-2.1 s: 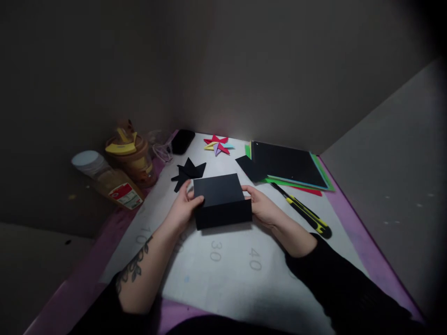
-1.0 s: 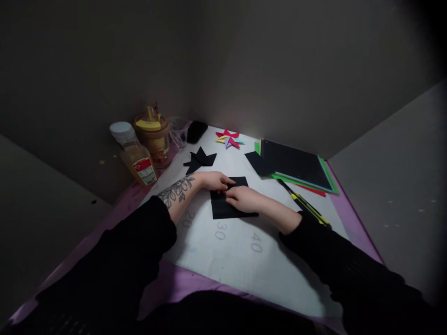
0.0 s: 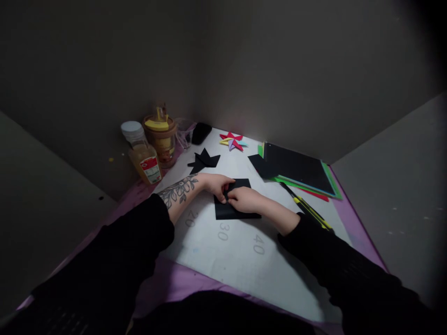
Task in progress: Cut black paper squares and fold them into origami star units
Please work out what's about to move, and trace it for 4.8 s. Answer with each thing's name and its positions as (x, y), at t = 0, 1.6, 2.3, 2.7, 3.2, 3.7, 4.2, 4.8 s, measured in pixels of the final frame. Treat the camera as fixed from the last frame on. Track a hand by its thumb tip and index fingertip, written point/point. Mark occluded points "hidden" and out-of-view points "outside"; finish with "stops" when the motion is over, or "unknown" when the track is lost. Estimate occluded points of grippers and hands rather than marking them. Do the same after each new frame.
right hand: (228, 201)/(230, 205) (235, 226)/(224, 212) (252, 203)/(258, 203) (255, 203)/(256, 197) (240, 226)/(231, 213) (266, 228)/(261, 215) (250, 209)/(248, 197) (250, 203)/(252, 204)

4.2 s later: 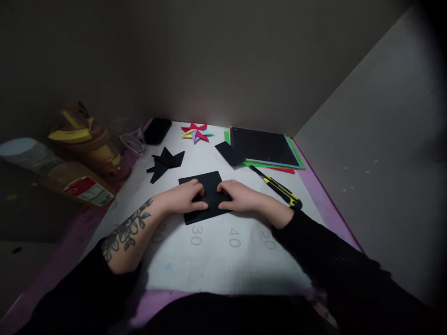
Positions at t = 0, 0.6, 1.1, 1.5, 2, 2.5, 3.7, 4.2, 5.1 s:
black folded paper sheet: (204, 196) (205, 196) (206, 197) (203, 192) (207, 183) (205, 181) (206, 183) (205, 183) (212, 193)
left hand: (207, 206)/(203, 198) (204, 205)/(197, 204) (195, 204)/(195, 193) (189, 220)/(189, 196) (193, 197)/(196, 190) (195, 193)/(196, 188) (197, 193)/(193, 184) (196, 194)/(194, 187) (202, 199)/(199, 188)
right hand: (221, 206)/(218, 193) (220, 200)/(223, 199) (233, 187)/(229, 179) (215, 198)/(218, 195) (223, 185)/(222, 177) (221, 187)/(219, 185) (223, 185)/(222, 174) (236, 175)/(238, 162) (239, 173)/(242, 165)

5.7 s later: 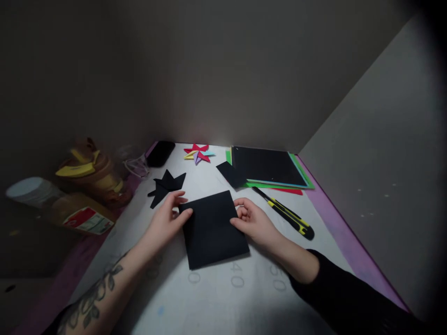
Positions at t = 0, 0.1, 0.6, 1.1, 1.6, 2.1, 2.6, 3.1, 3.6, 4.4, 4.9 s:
left hand: (194, 209)/(188, 195) (200, 206)/(199, 191) (211, 209)/(216, 199) (213, 223)/(221, 215) (214, 226)/(221, 215) (215, 223)/(220, 210) (212, 220)/(219, 209) (212, 220)/(221, 208) (213, 222)/(221, 207) (219, 225)/(230, 223) (232, 246)/(232, 217)
right hand: (231, 221)/(232, 208) (230, 223)/(231, 210) (230, 221)/(229, 209) (238, 222)/(233, 217) (237, 231)/(238, 226) (240, 238)/(233, 224) (240, 233)/(234, 223) (238, 229)/(234, 224) (237, 226)/(234, 223) (239, 233)/(235, 224) (241, 236)/(240, 225)

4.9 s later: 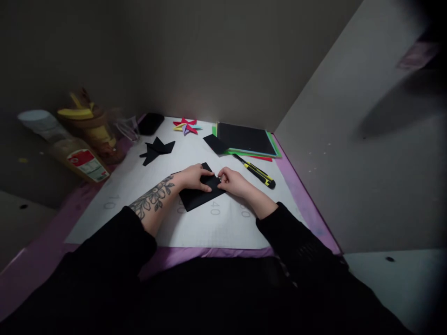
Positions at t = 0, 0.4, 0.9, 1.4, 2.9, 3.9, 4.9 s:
black folded paper sheet: (198, 186) (197, 186) (197, 186) (198, 188) (189, 173) (183, 175) (189, 183)
left hand: (211, 191)/(213, 174) (211, 192)/(214, 173) (210, 191)/(214, 173) (210, 190)/(213, 174) (177, 179)/(176, 169) (167, 171)/(175, 169) (177, 184)/(179, 173)
right hand: (220, 186)/(219, 178) (222, 196)/(213, 195) (222, 204)/(209, 198) (197, 217)/(188, 209) (202, 173)/(202, 162) (198, 178)/(197, 177) (210, 165)/(216, 149)

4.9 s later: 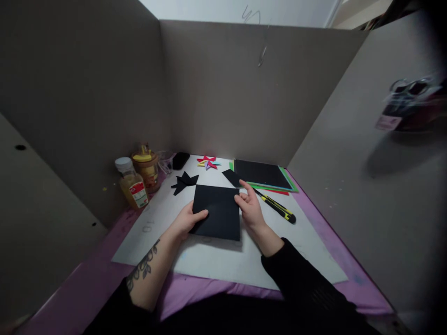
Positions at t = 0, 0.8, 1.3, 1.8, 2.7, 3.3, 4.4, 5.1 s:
black folded paper sheet: (217, 211) (218, 217) (217, 218) (213, 206) (214, 217) (214, 215) (221, 197) (211, 186)
left hand: (209, 211)/(208, 202) (208, 216)/(211, 206) (208, 216)/(211, 207) (207, 209)/(205, 200) (190, 201)/(191, 191) (186, 194)/(187, 193) (212, 214)/(210, 209) (207, 205)/(202, 202)
right hand: (235, 197)/(239, 183) (244, 196)/(241, 191) (243, 196)/(242, 194) (228, 210)/(225, 198) (225, 218)/(222, 212) (225, 214)/(223, 208) (230, 202)/(232, 198) (229, 198)/(229, 190)

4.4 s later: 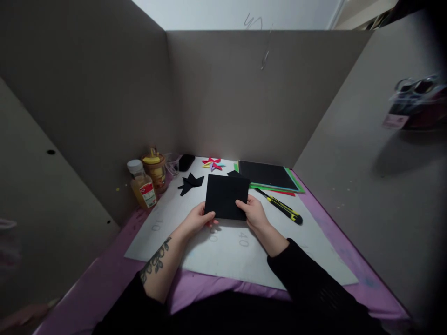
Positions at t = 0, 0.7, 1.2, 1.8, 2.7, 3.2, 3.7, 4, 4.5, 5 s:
black folded paper sheet: (227, 197) (217, 186) (203, 178) (197, 177) (209, 179) (212, 182) (206, 188) (206, 185) (212, 193) (216, 199)
left hand: (219, 213)/(216, 209) (213, 204)/(208, 201) (204, 200)/(199, 196) (201, 197)/(196, 194) (205, 199)/(206, 206) (177, 190)/(179, 191) (203, 201)/(202, 195) (204, 201)/(203, 199) (203, 202)/(202, 197) (207, 205)/(205, 192)
right hand: (236, 202)/(237, 198) (235, 197)/(235, 190) (206, 197)/(211, 201) (239, 184)/(239, 187) (209, 202)/(213, 202) (214, 202)/(219, 205) (221, 198)/(226, 201) (210, 202)/(214, 208) (231, 195)/(235, 183) (223, 205)/(224, 194)

